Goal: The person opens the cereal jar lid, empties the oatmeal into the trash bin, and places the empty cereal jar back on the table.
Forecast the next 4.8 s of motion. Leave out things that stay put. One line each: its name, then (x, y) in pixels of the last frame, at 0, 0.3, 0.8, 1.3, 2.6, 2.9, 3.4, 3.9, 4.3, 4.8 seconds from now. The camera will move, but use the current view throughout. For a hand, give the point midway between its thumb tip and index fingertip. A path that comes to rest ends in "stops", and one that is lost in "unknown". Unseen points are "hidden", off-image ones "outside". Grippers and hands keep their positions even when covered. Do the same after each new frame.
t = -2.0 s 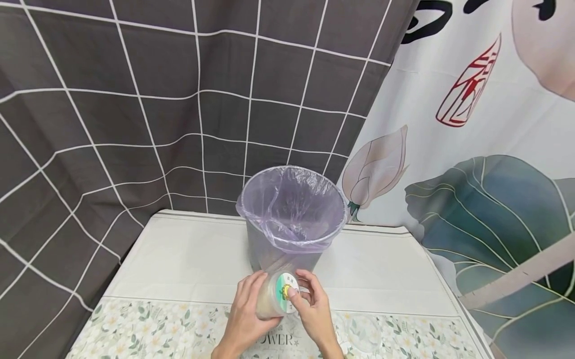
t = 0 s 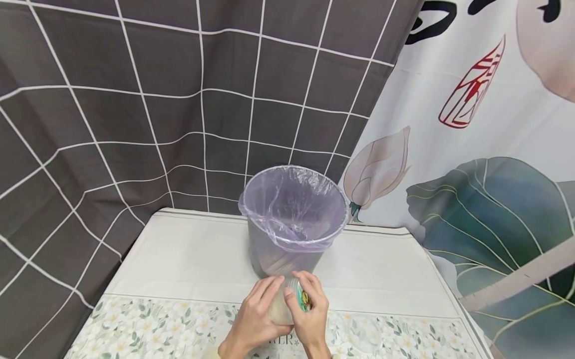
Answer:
right hand: (293, 283) (292, 283) (294, 286) (296, 286) (294, 291) (292, 296) (289, 300) (289, 300) (293, 294) (295, 291)

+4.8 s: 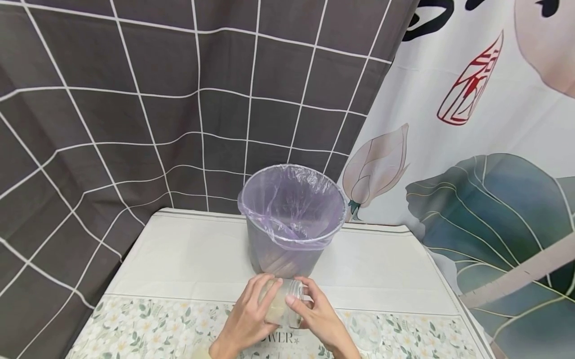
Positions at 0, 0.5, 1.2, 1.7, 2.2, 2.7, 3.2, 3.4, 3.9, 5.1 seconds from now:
clear plastic cereal jar: (275, 299) (275, 301) (272, 304) (270, 306) (272, 304) (273, 303) (270, 307) (270, 308) (268, 312) (263, 310)
jar lid with green and white label: (295, 293) (295, 294) (292, 301) (291, 304) (293, 302) (293, 296) (291, 301) (290, 304) (289, 311) (310, 301)
left hand: (284, 303) (284, 302) (282, 309) (282, 312) (283, 308) (284, 306) (280, 310) (280, 311) (279, 315) (268, 314)
right hand: (294, 289) (292, 294) (287, 299) (285, 301) (288, 297) (292, 291) (284, 299) (283, 301) (281, 307) (305, 297)

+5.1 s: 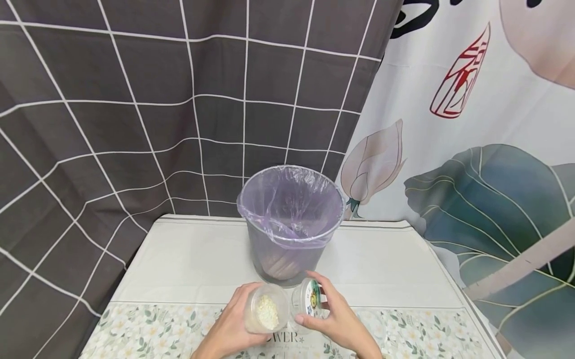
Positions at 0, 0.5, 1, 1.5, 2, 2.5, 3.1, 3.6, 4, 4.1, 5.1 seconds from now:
clear plastic cereal jar: (266, 309) (262, 307) (263, 306) (264, 304) (265, 304) (266, 299) (264, 294) (261, 288) (258, 283) (258, 282) (255, 277)
jar lid with green and white label: (311, 298) (330, 293) (346, 289) (354, 284) (347, 286) (343, 289) stops
left hand: (271, 313) (267, 311) (267, 308) (268, 306) (269, 304) (270, 301) (267, 295) (263, 289) (261, 284) (260, 284) (256, 279)
right hand: (306, 295) (326, 288) (342, 285) (354, 280) (349, 283) (347, 288) (346, 290) (345, 290) (345, 289) (346, 287) (353, 267)

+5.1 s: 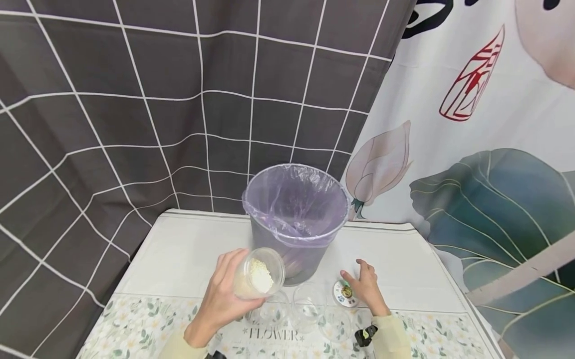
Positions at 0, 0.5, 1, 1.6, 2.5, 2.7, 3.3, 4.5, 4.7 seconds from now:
clear plastic cereal jar: (259, 274) (258, 273) (255, 269) (254, 267) (254, 263) (254, 263) (258, 257) stops
left hand: (260, 277) (260, 275) (256, 272) (255, 269) (255, 265) (256, 264) (258, 259) stops
right hand: (355, 267) (357, 258) (357, 250) (357, 239) (357, 227) (357, 224) (357, 216) (360, 195) (357, 191)

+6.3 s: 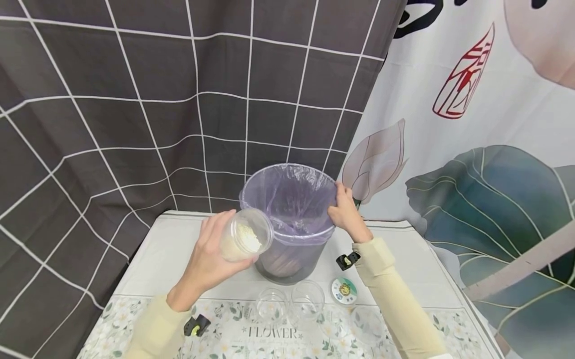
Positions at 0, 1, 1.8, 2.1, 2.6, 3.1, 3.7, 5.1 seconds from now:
clear plastic cereal jar: (246, 235) (247, 219) (252, 206) (254, 203) (255, 199) (253, 196) (253, 190) (255, 184)
left hand: (248, 237) (251, 222) (253, 206) (256, 204) (257, 201) (259, 197) (260, 190) (258, 179)

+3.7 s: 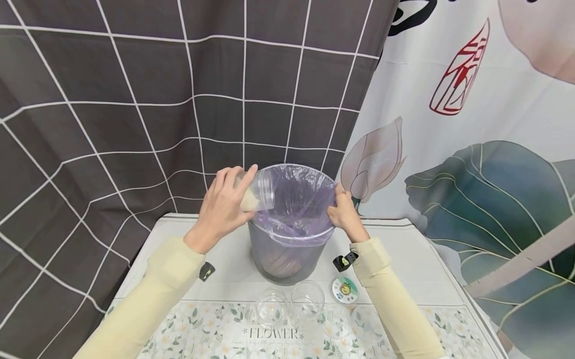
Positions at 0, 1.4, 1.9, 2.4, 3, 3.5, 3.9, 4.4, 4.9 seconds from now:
clear plastic cereal jar: (250, 191) (252, 185) (253, 184) (254, 183) (257, 183) (258, 182) stops
left hand: (257, 191) (254, 180) (253, 178) (253, 177) (256, 179) (259, 178) (260, 178) (264, 179) (265, 181)

